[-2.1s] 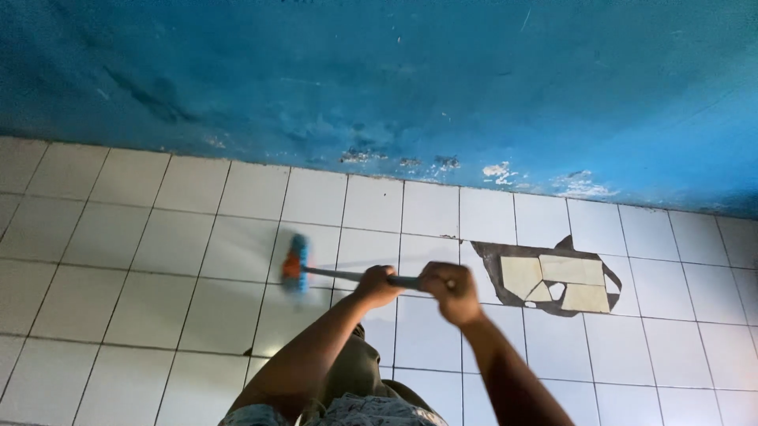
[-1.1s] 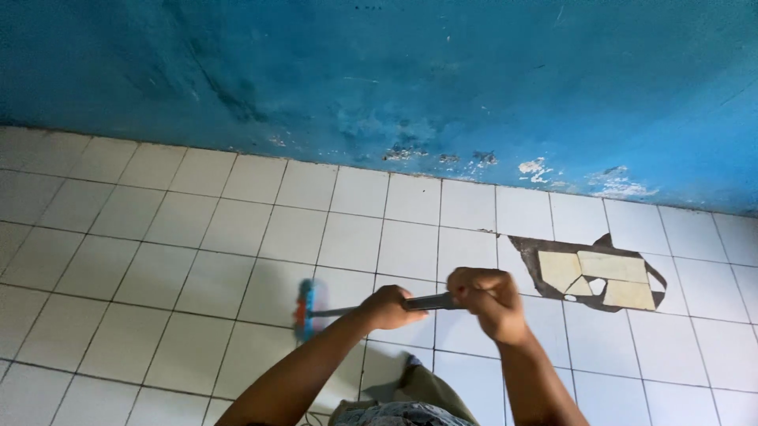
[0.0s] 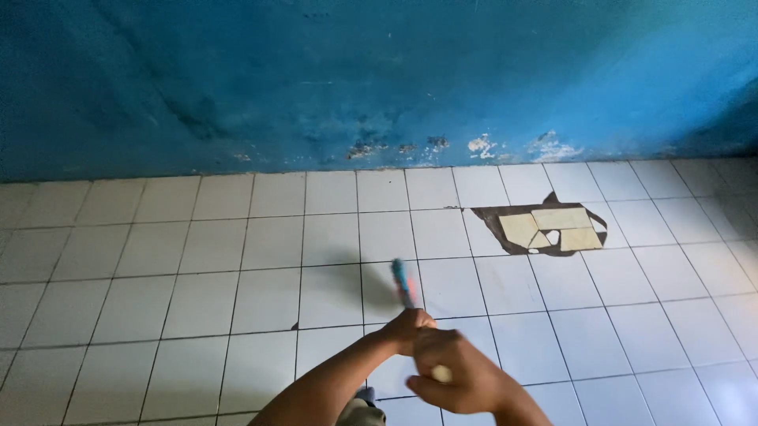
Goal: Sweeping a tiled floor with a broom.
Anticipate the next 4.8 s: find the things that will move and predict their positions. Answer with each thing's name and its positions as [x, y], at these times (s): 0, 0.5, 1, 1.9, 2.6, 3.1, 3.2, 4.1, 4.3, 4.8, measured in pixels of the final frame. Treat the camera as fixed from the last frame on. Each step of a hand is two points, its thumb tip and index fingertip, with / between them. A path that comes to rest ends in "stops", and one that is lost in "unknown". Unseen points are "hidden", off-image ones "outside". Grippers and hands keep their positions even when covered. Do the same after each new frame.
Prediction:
blue and orange broom with gray handle: [407, 297] outside outside outside outside outside outside outside hidden hidden
left hand: [438, 337]/[425, 338] outside/[387, 424] outside outside outside outside outside outside outside outside
right hand: [414, 384]/[437, 381] outside outside outside outside outside outside unknown

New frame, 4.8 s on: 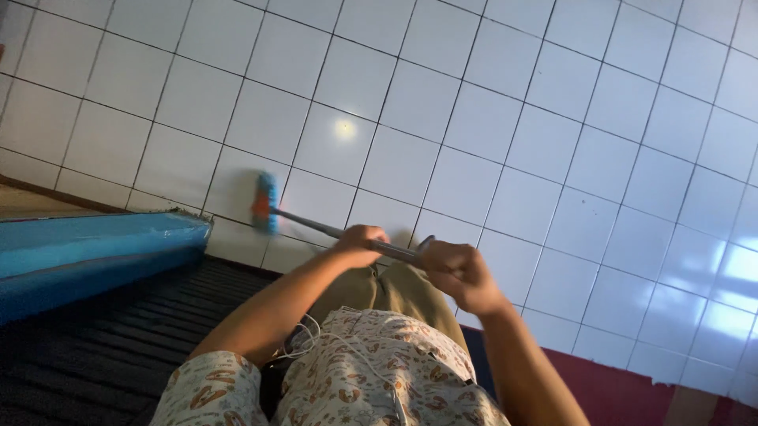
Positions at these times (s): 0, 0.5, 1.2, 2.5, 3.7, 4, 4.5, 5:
blue and orange broom with gray handle: [320, 227] [459, 207] [368, 130] outside outside outside outside outside
left hand: [386, 249]/[385, 244] [475, 248]/[479, 251] [433, 173]/[430, 152] outside outside outside outside outside
right hand: [432, 275]/[453, 281] [450, 318]/[470, 323] [502, 190]/[516, 198] outside outside outside outside outside

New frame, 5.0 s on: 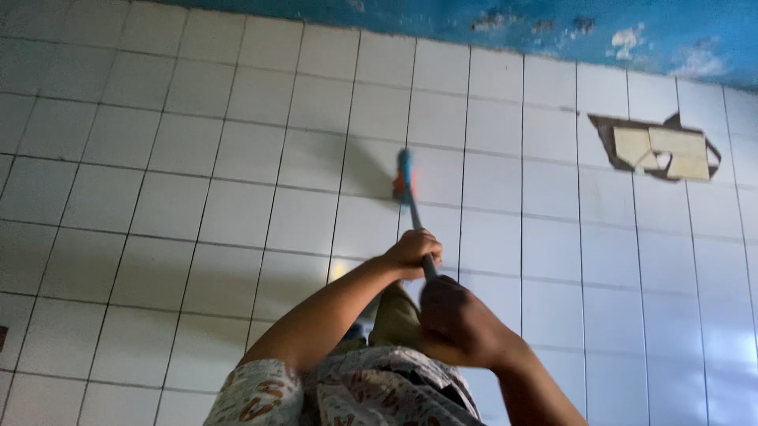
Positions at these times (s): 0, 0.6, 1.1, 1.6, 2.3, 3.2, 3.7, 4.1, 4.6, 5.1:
blue and orange broom with gray handle: [415, 215] [373, 162] [470, 105] [371, 23] outside outside outside outside outside outside
left hand: [440, 264]/[430, 261] [423, 195]/[424, 195] [469, 159]/[467, 156] [418, 75]/[420, 77] [440, 57]/[434, 60] outside outside outside outside outside
right hand: [422, 343]/[441, 334] [462, 186]/[468, 188] [461, 160]/[476, 155] outside/[480, 3] [400, 1]/outside outside outside outside outside outside

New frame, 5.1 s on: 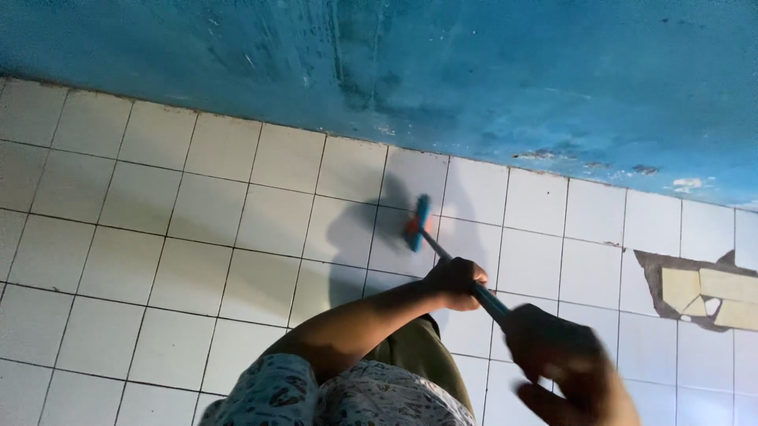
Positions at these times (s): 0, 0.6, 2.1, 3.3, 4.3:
blue and orange broom with gray handle: [436, 247] [292, 286] outside outside outside
left hand: [492, 296]/[474, 295] [360, 311]/[345, 308] outside outside outside
right hand: [514, 383]/[539, 368] [387, 338]/[380, 336] outside outside outside

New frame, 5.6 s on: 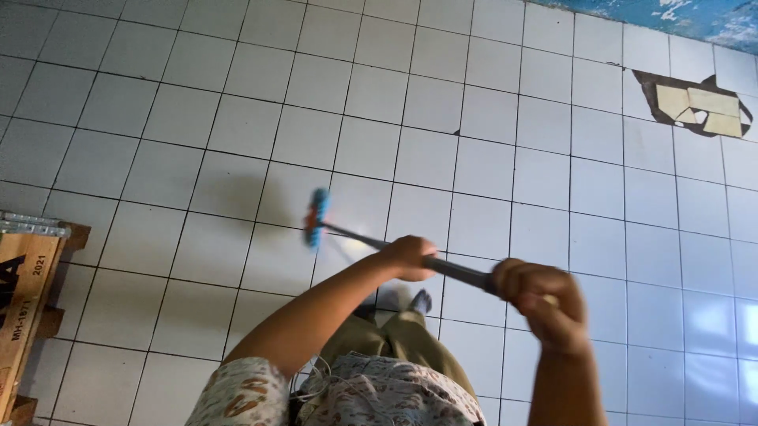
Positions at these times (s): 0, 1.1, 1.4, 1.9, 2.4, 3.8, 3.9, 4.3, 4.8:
blue and orange broom with gray handle: [365, 240] [473, 408] outside outside outside outside outside [81, 402] [184, 279]
left hand: [432, 271]/[428, 268] [509, 412]/[507, 403] outside/[461, 425] outside outside outside/[253, 418] outside/[229, 425] [195, 358]/[189, 352] [263, 290]/[265, 286]
right hand: [531, 302]/[531, 304] outside outside outside outside outside outside [132, 408]/[155, 406] [171, 355]/[187, 357]

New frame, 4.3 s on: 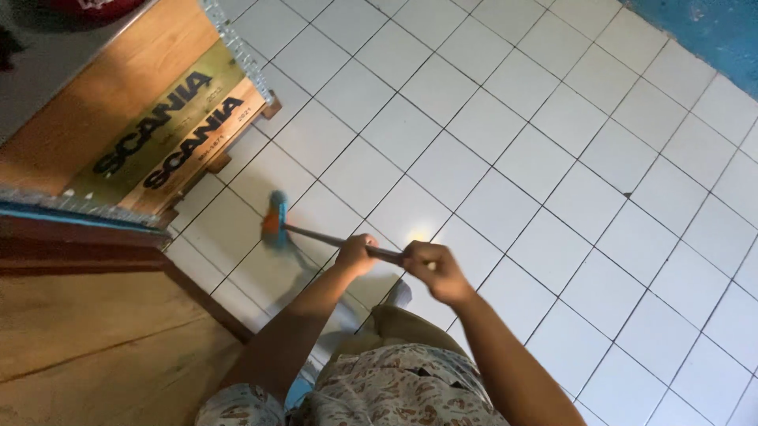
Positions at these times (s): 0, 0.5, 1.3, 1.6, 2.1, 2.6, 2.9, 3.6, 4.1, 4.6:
blue and orange broom with gray handle: [323, 238] [464, 190] [438, 38] [387, 65] [549, 37] outside [507, 26] outside outside outside
left hand: [380, 257]/[376, 249] [482, 235]/[487, 233] [474, 125]/[469, 117] [415, 136]/[405, 130] [536, 112]/[521, 104] [555, 75]/[548, 68] [511, 96]/[506, 92] [611, 7]/outside outside outside
right hand: [406, 266]/[422, 275] [496, 243]/[519, 253] [546, 60]/[552, 74] [452, 85]/[461, 97] [527, 40]/[547, 47] outside/[668, 8] [584, 38]/[584, 39] outside outside outside

